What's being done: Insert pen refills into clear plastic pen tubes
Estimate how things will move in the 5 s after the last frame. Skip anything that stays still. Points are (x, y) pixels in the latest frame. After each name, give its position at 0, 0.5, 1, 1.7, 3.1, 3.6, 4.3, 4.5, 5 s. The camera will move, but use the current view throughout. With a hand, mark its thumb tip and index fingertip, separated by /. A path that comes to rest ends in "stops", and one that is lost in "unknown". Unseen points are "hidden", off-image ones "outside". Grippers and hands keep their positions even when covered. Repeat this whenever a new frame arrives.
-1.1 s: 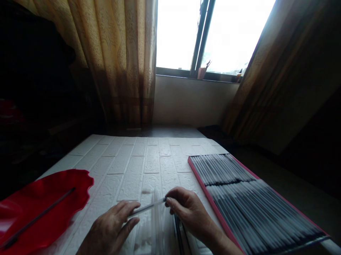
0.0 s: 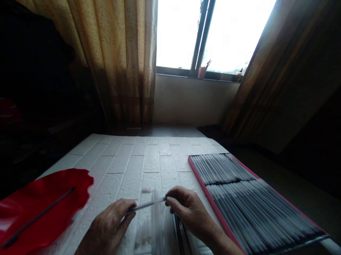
right hand: (167, 200)/(165, 204) (167, 198)/(166, 202) (167, 199)/(165, 202) (167, 200)/(165, 201) (168, 202)/(167, 204) (166, 199)/(168, 212) (166, 201)/(165, 206) (166, 199)/(168, 212) (168, 207)/(165, 206)

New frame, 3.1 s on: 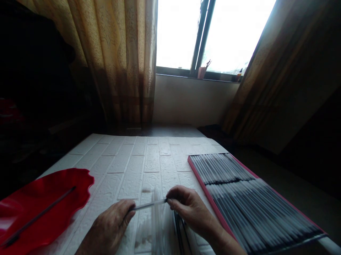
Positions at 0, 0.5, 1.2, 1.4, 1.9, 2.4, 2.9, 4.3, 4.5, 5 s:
black pen refill: hidden hidden hidden hidden hidden hidden hidden (196, 199) (185, 215) (186, 221)
small black pen end plug: (166, 200) (168, 202) (166, 201) (167, 202) (167, 202) (170, 202) (184, 206) (189, 214) (189, 214) hidden
right hand: (168, 202)/(167, 203) (166, 198)/(168, 211) (167, 201)/(165, 205) (166, 198)/(168, 211) (168, 206)/(165, 205) (171, 203)/(169, 207) (189, 209)/(183, 209) (201, 169)/(201, 171) (179, 191)/(180, 194) (180, 191)/(176, 194)

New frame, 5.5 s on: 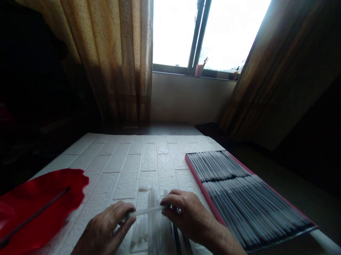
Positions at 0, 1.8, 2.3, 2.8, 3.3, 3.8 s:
clear plastic pen tube: (147, 211) (148, 222) (151, 230) (168, 217) (169, 210) hidden
clear pen cap: hidden hidden hidden (134, 231) (132, 203) (134, 206)
left hand: (133, 220)/(134, 210) (137, 230)/(142, 224) unknown
right hand: (164, 211)/(159, 208) (156, 220)/(153, 226) (159, 235)/(167, 246) (166, 215)/(170, 222) (171, 195)/(168, 193) (160, 197)/(156, 194)

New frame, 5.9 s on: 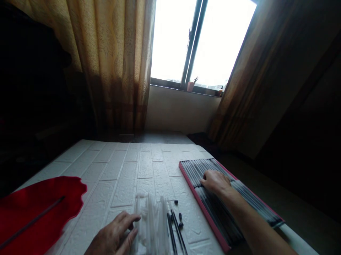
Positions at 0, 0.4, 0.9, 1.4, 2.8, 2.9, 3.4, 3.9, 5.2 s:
clear plastic pen tube: hidden (198, 166) (142, 212) (146, 211) (145, 211) (146, 211) (146, 211) (147, 214) (144, 209)
small black pen end plug: hidden hidden (156, 203) (161, 201) (160, 202) (160, 203) (161, 202) (177, 205) (185, 208)
left hand: (134, 230)/(143, 221) (133, 228)/(142, 220) (130, 222)/(129, 209) unknown
right hand: (203, 180)/(204, 181) (205, 175)/(206, 179) (156, 202)/(154, 207) (159, 194)/(160, 205) (160, 203)/(159, 206) (160, 203)/(159, 206) (160, 203)/(160, 204) (180, 206)/(177, 207) (190, 173)/(189, 176)

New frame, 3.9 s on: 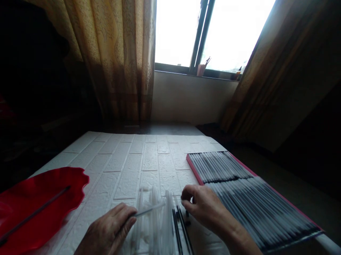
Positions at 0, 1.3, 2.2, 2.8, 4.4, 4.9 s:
clear plastic pen tube: (149, 209) (146, 205) (151, 213) (147, 208) (149, 231) (152, 234)
black pen refill: hidden (186, 190) (180, 215) hidden hidden hidden
small black pen end plug: (183, 200) (191, 207) stops
left hand: (133, 221)/(137, 216) (135, 220)/(137, 211) (138, 225)/(141, 217) (132, 217)/(130, 208) (140, 240)/outside (142, 243)/outside
right hand: (187, 202)/(183, 203) (198, 168)/(197, 171) (172, 191)/(170, 199) (170, 203)/(167, 206) (157, 233)/(160, 236) (156, 231)/(162, 238)

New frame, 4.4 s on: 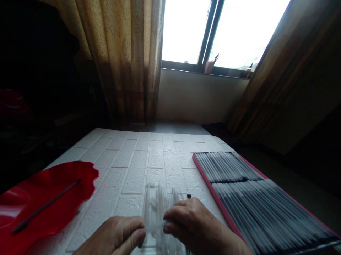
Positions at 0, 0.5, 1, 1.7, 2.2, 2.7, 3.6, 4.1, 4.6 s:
clear plastic pen tube: (157, 226) (159, 229) (162, 227) (173, 197) (177, 201) (184, 208) (185, 210) stops
clear pen cap: hidden hidden (149, 231) (144, 203) (149, 223) (149, 215) hidden hidden hidden
left hand: (148, 234)/outside (150, 237)/(140, 253) (151, 233)/outside (144, 210)/(143, 220) (153, 226)/(154, 240) (152, 225)/(156, 236) (142, 210)/(142, 226) (138, 206)/(133, 219) (138, 207)/(134, 221)
right hand: (164, 229)/(167, 232) (164, 227)/(170, 234) (171, 225)/(175, 229) (170, 202)/(171, 211) (164, 205)/(159, 209) (185, 180)/(180, 183) (187, 182)/(183, 188) (201, 177)/(199, 182) (223, 174)/(227, 176)

